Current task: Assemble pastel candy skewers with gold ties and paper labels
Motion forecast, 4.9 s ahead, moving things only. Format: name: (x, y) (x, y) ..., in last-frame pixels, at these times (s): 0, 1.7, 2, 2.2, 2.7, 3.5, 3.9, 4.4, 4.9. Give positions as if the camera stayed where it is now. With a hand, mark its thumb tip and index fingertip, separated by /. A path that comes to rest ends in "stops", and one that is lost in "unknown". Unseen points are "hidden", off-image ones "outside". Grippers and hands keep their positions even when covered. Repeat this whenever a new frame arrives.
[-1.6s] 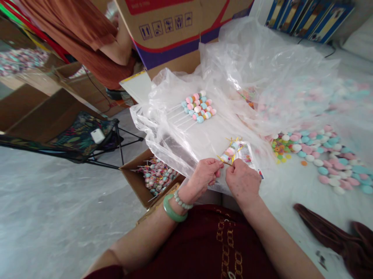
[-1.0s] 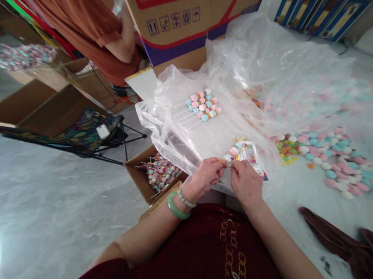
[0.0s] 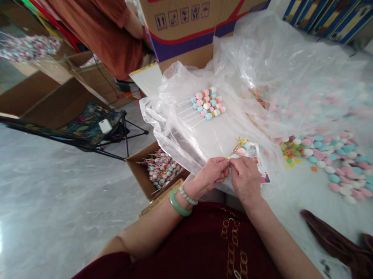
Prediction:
wrapped pastel candy skewer: (237, 154) hidden (201, 186) (206, 177) hidden hidden hidden hidden hidden
gold twist tie: (229, 160) hidden hidden (214, 177) hidden hidden hidden hidden hidden
pastel marshmallow skewer with blue base: (214, 114) (214, 114) (214, 114) (214, 114) (214, 114) (214, 114) (214, 114) (214, 114) (232, 122)
clear printed candy wrapper: hidden hidden hidden hidden (246, 171) (257, 168) (225, 145) (178, 137) (184, 138)

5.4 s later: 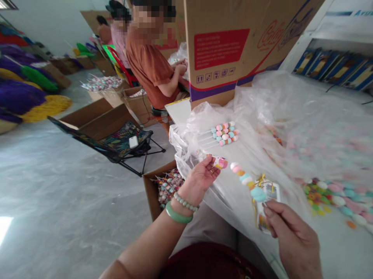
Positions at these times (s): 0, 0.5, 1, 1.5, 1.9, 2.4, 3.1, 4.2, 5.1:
pastel marshmallow skewer with blue base: (247, 181) (245, 186) (239, 185) (239, 184) (240, 183) (242, 181) (234, 181) (235, 178) (233, 175)
clear printed candy wrapper: (213, 161) (227, 164) (222, 164) (229, 171) (238, 176) (242, 178) (237, 180) (238, 179) (236, 176)
left hand: (211, 156)/(212, 158) (229, 156)/(228, 160) (224, 156)/(223, 163) (234, 168)/(235, 171) (243, 176)/(246, 181) (249, 181)/(251, 188) (242, 176)/(240, 177) (247, 181)/(245, 182) unknown
right hand: (266, 209)/(264, 205) (268, 221)/(261, 217) (259, 210)/(256, 214) (254, 207)/(251, 212) (249, 205)/(248, 213) (253, 202)/(253, 207) (250, 204)/(248, 211) (256, 204)/(253, 200) (249, 198)/(246, 202)

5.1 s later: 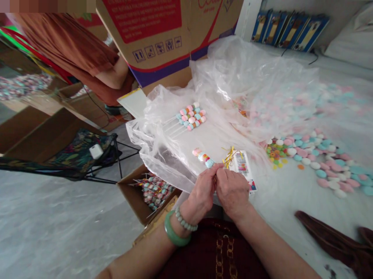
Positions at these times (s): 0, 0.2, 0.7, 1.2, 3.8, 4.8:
pastel marshmallow skewer with blue base: (203, 158) (206, 155) (212, 155) (218, 155) (204, 195) hidden
clear printed candy wrapper: (203, 158) (205, 155) (212, 155) (218, 155) (204, 195) hidden
gold twist tie: hidden hidden hidden (219, 166) (217, 176) hidden
right hand: (218, 175)/(216, 180) (216, 172)/(218, 179) (243, 149)/(240, 153) (221, 169)/(220, 174) (218, 182)/(220, 188) (255, 170)/(254, 172)

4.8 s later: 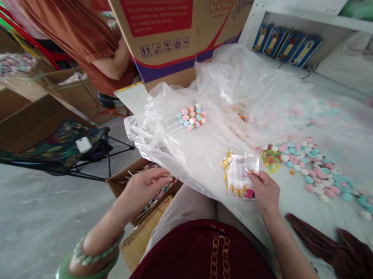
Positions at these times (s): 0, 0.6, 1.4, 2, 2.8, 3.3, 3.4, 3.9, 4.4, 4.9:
clear printed candy wrapper: (249, 174) (197, 159) (178, 150) (165, 143) (181, 136) (186, 137) (189, 137) (189, 140) (193, 138) (192, 136)
pastel marshmallow skewer with white base: (198, 118) (198, 118) (198, 118) (200, 122) (204, 151) stops
left hand: (179, 181)/(183, 179) (200, 153)/(205, 160) unknown
right hand: (251, 173)/(249, 175) (199, 153)/(201, 161) (184, 128)/(184, 131) (194, 134)/(197, 139) (218, 168)/(218, 175) (218, 167)/(218, 172) (218, 167)/(218, 171) (219, 170)/(217, 176) (213, 169)/(212, 173) (213, 166)/(213, 170)

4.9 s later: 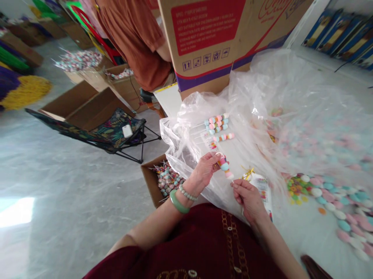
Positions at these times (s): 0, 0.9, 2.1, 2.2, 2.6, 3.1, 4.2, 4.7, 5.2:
left hand: (221, 154)/(223, 158) (220, 153)/(220, 151) (218, 152)/(222, 158) (218, 152)/(222, 158) (219, 151)/(223, 157) (223, 154)/(227, 159) (219, 152)/(222, 156) (216, 149)/(218, 151) (216, 149)/(220, 151)

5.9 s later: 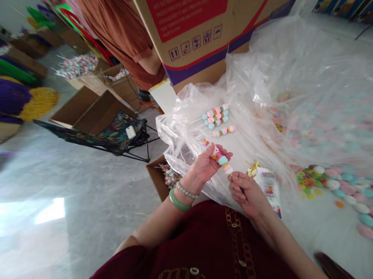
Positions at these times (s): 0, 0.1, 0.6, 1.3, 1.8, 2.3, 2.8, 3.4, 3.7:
clear printed candy wrapper: (210, 148) (210, 148) (212, 147) (219, 149) (219, 148) (218, 144) (220, 144) (224, 143) (221, 150)
pastel marshmallow skewer with white base: (221, 159) (220, 160) (219, 162) (223, 158) (227, 157) (226, 155) (225, 153) (226, 147) (222, 151)
left hand: (215, 144)/(220, 149) (215, 145)/(220, 149) (215, 144)/(221, 149) (220, 146)/(229, 153) (222, 144)/(226, 150) (219, 143)/(224, 146) (229, 148)/(227, 147) (232, 153)/(236, 154) (223, 141)/(228, 142)
right hand: (230, 179)/(229, 181) (230, 180)/(229, 182) (227, 181)/(227, 184) (229, 177)/(230, 181) (238, 174)/(237, 176) (233, 173)/(232, 176) (232, 175)/(230, 176) (232, 166)/(231, 169) (233, 169)/(233, 172)

